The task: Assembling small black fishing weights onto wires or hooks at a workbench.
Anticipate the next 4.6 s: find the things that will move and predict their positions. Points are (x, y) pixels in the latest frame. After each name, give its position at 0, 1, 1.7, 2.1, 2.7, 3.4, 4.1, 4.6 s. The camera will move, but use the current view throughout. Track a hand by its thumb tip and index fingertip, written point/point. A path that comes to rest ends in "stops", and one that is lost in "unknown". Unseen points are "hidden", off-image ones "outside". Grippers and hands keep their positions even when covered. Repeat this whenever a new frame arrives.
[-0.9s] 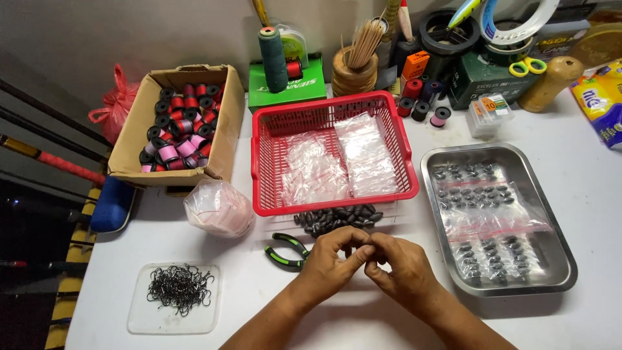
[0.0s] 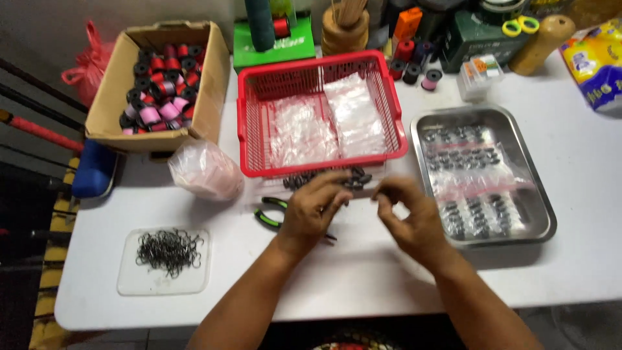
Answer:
small black fishing weight: (375, 197) (394, 187) (447, 176) (481, 169) (434, 175) (423, 180) (401, 190) (394, 174)
green and black needle-nose pliers: (277, 216) (277, 216) (277, 216) (277, 216) (277, 216) (296, 219) (311, 209) (285, 204)
left hand: (349, 190)/(349, 192) (297, 191)/(299, 183) (308, 199)/(308, 179) (307, 193)/(308, 178) (294, 206)/(296, 194) (291, 218)/(288, 201) (315, 211)/(312, 200) (346, 196)/(358, 173)
right hand: (379, 198)/(376, 189) (394, 192)/(397, 179) (439, 179)/(443, 172) (473, 172)/(488, 167) (429, 174)/(436, 169) (420, 181)/(425, 175) (399, 193)/(400, 186) (387, 181)/(390, 168)

